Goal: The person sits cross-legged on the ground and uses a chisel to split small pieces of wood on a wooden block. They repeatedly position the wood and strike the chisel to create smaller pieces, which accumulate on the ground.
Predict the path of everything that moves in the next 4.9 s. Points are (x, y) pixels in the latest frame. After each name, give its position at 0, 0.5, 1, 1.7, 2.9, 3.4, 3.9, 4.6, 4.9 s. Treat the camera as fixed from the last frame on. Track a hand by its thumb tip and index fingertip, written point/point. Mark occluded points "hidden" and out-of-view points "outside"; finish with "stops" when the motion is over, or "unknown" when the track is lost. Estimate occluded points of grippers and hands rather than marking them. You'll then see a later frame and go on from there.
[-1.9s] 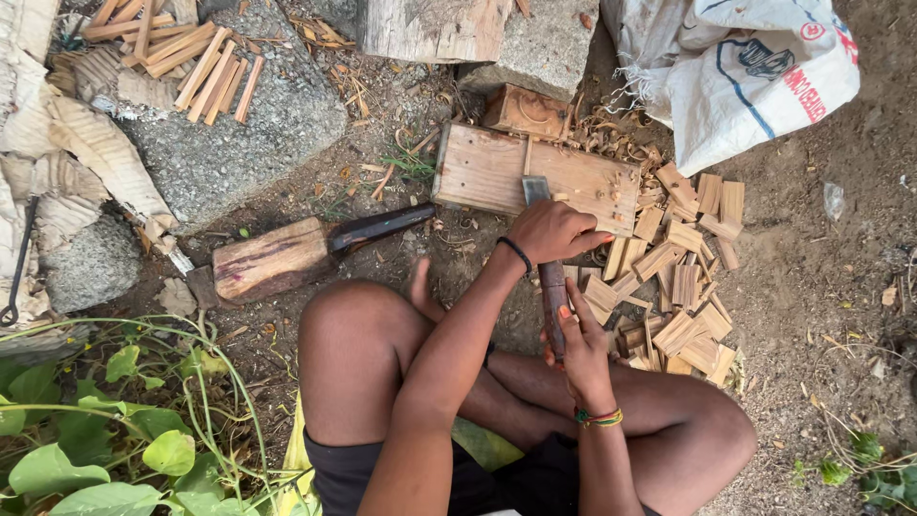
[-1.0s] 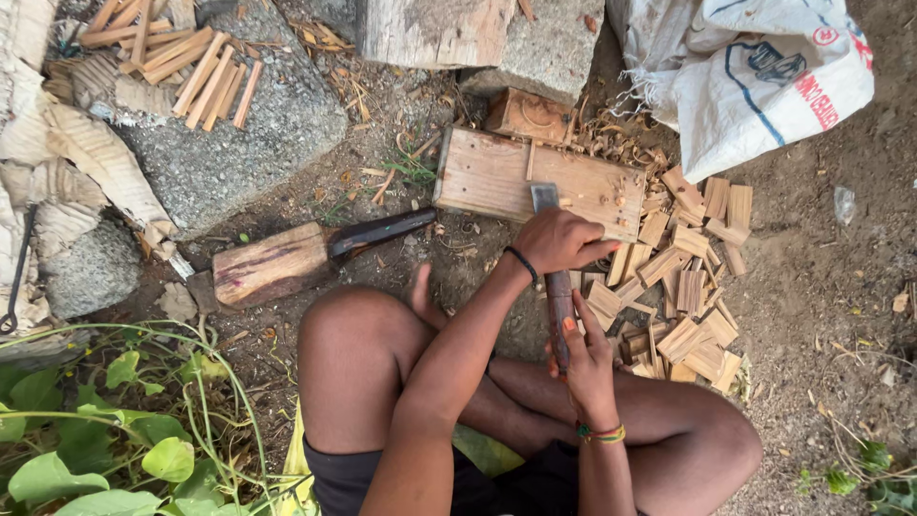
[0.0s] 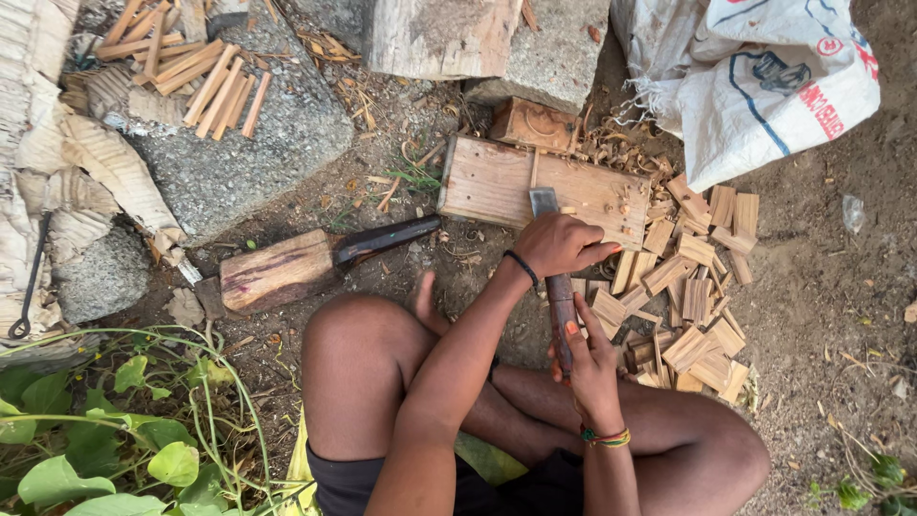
wood-handled chisel: (557, 280) (557, 279) (550, 273) (545, 263) (528, 232) (610, 271) (597, 288) (580, 285) (620, 285)
left hand: (616, 250)/(589, 251) (611, 243)/(582, 246) (609, 243)/(584, 239) (605, 237)/(579, 235) (592, 216)/(569, 205) (548, 199)/(538, 172) (531, 195)/(528, 173) stops
right hand: (570, 324)/(577, 296) (569, 323)/(574, 294) (553, 315)/(563, 286) (544, 307)/(559, 277) (522, 267)/(538, 241) (607, 316)/(606, 297) (588, 333)/(593, 314) (572, 328)/(592, 314) (604, 327)/(619, 315)

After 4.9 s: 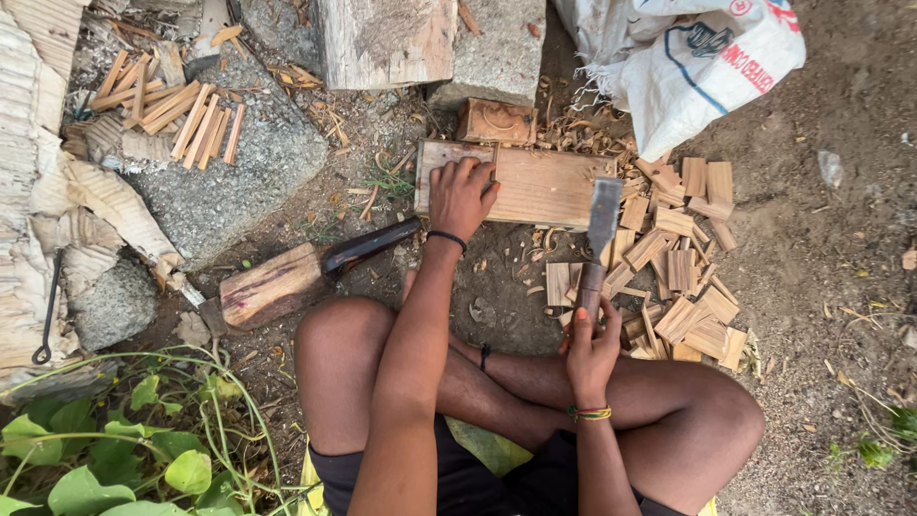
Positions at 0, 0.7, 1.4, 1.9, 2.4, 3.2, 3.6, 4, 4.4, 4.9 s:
wood-handled chisel: (593, 267) (532, 265) (529, 266) (532, 268) (560, 280) (556, 261) (553, 262) (546, 268) (551, 259) (532, 259)
thin wooden stick: (496, 161) (489, 167) (489, 167) (489, 167) (500, 174) (354, 124) (107, 80) (140, 50) stops
left hand: (498, 185)/(489, 166) (576, 235)/(575, 194) (571, 229)/(553, 230) (572, 230)/(553, 234) (514, 189)/(487, 171) (352, 138)/(343, 137) (126, 96)/(102, 88) (240, 152)/(189, 131) (403, 213)/(386, 193) (640, 267)/(642, 257)
right hand: (581, 309)/(598, 297) (543, 309)/(546, 296) (541, 307)/(543, 300) (543, 308)/(542, 302) (562, 327)/(569, 315) (545, 295)/(549, 297) (538, 299)/(543, 304) (533, 307)/(533, 306) (531, 299)/(540, 296) (512, 307)/(524, 294)

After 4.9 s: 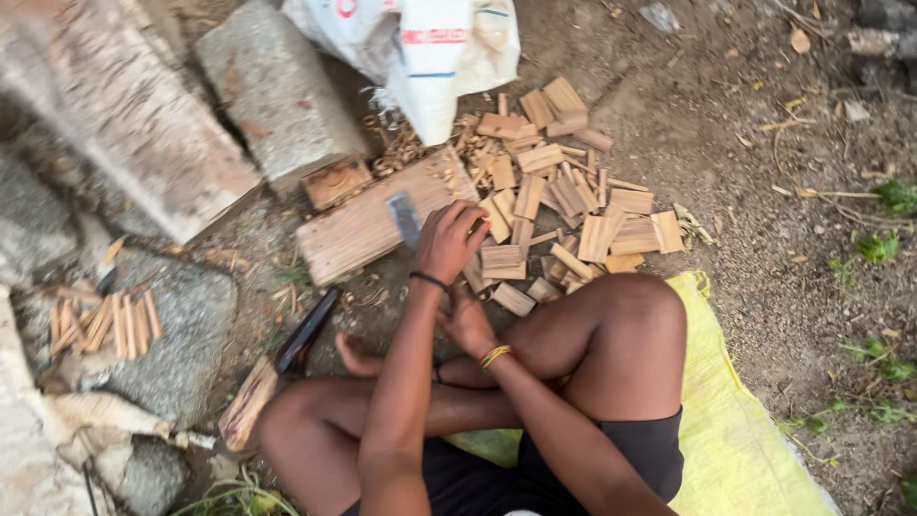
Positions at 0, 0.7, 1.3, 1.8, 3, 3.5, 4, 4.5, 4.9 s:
wood-handled chisel: (431, 264) (402, 278) (406, 277) (405, 274) (416, 262) (415, 267) stops
left hand: (488, 225)/(483, 217) (571, 241)/(571, 228) (576, 209)/(579, 194) (558, 214)/(558, 203) (341, 241)/(345, 231) (348, 233)/(352, 215) (375, 239)/(332, 214) (365, 239)/(348, 223) (359, 242)/(347, 222)
right hand: (434, 314)/(446, 294) (425, 318)/(434, 298) (421, 325)/(431, 306) (423, 322)/(433, 304) (418, 311)/(431, 312) stops

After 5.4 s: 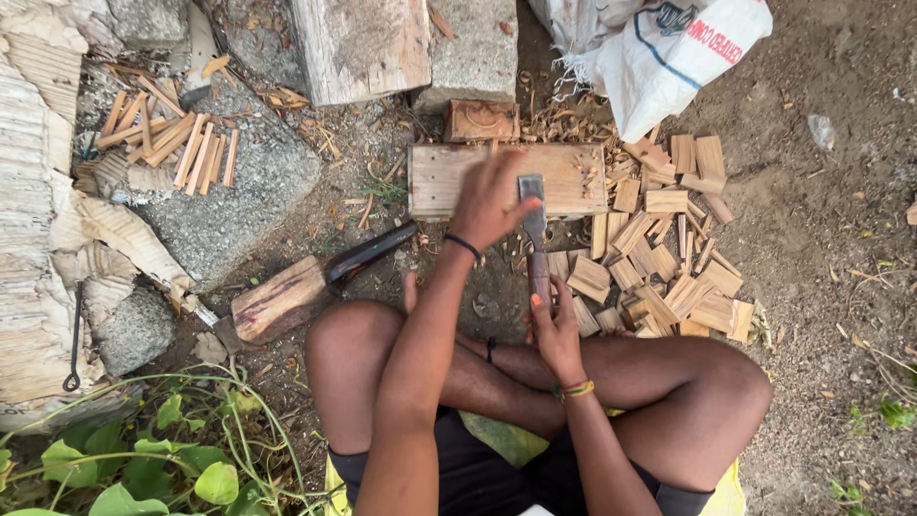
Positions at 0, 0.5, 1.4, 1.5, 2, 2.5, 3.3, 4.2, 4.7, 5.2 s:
wood-handled chisel: (539, 254) (518, 271) (517, 268) (518, 267) (516, 267) (511, 263) (498, 237) (536, 237) stops
left hand: (538, 205)/(521, 151) (567, 243)/(549, 240) (566, 238)/(552, 237) (566, 237)/(552, 236) (559, 231)/(539, 236) (558, 228)/(539, 232) (499, 172)/(494, 165) (467, 165)/(454, 163) (486, 185)/(472, 162) (480, 195)/(473, 179)
right hand: (534, 299)/(550, 274) (524, 311)/(534, 283) (527, 308)/(535, 282) (526, 308)/(535, 282) (523, 308)/(533, 281) (514, 305)/(528, 277) (505, 278)/(517, 254) (537, 278)/(549, 255) stops

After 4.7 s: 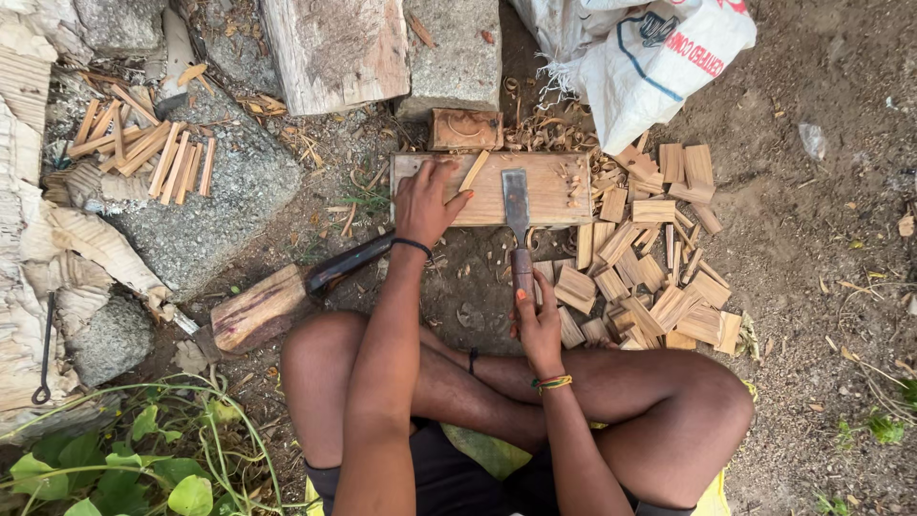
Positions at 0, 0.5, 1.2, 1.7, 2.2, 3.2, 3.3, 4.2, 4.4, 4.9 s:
wood-handled chisel: (520, 251) (521, 249) (536, 255) (519, 276) (517, 274) (510, 272) (507, 270) (494, 237) (492, 236) (494, 228)
thin wooden stick: (473, 172) (473, 169) (471, 171) (462, 157) stops
left hand: (471, 196)/(456, 171) (465, 205)/(458, 189) (496, 200)/(477, 154) (563, 256)/(538, 251) (562, 252)/(537, 252) (553, 242)/(531, 248) (552, 241)/(529, 245) (545, 210)/(516, 213) (541, 204)/(517, 207) (544, 199)/(523, 199)
right hand: (521, 293)/(533, 271) (521, 293)/(533, 269) (542, 298)/(554, 271) (531, 311)/(536, 286) (529, 311)/(534, 287) (520, 310)/(527, 287) (518, 310)/(525, 286) (494, 276)/(509, 251) (492, 269)/(505, 246) (495, 263)/(505, 241)

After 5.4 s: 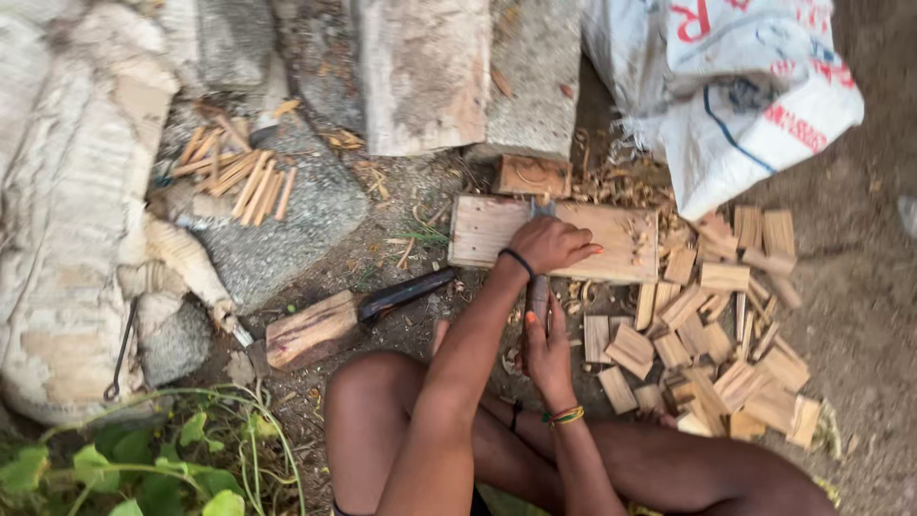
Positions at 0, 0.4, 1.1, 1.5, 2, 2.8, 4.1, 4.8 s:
wood-handled chisel: (539, 280) (548, 283) (578, 340) (573, 333) (579, 339) (559, 345) (555, 297) (563, 298)
left hand: (595, 247)/(580, 242) (549, 258)/(539, 251) (532, 256)/(529, 234) (534, 255)/(534, 233) (571, 270)/(554, 216) (612, 316)/(591, 314) (617, 268)/(588, 262) (584, 264)/(575, 257)
right hand: (530, 314)/(546, 292) (557, 323)/(556, 304) (579, 382)/(589, 359) (564, 377)/(575, 356) (567, 389)/(595, 358) (558, 393)/(578, 360) (545, 338)/(571, 307) (565, 342)/(580, 313)

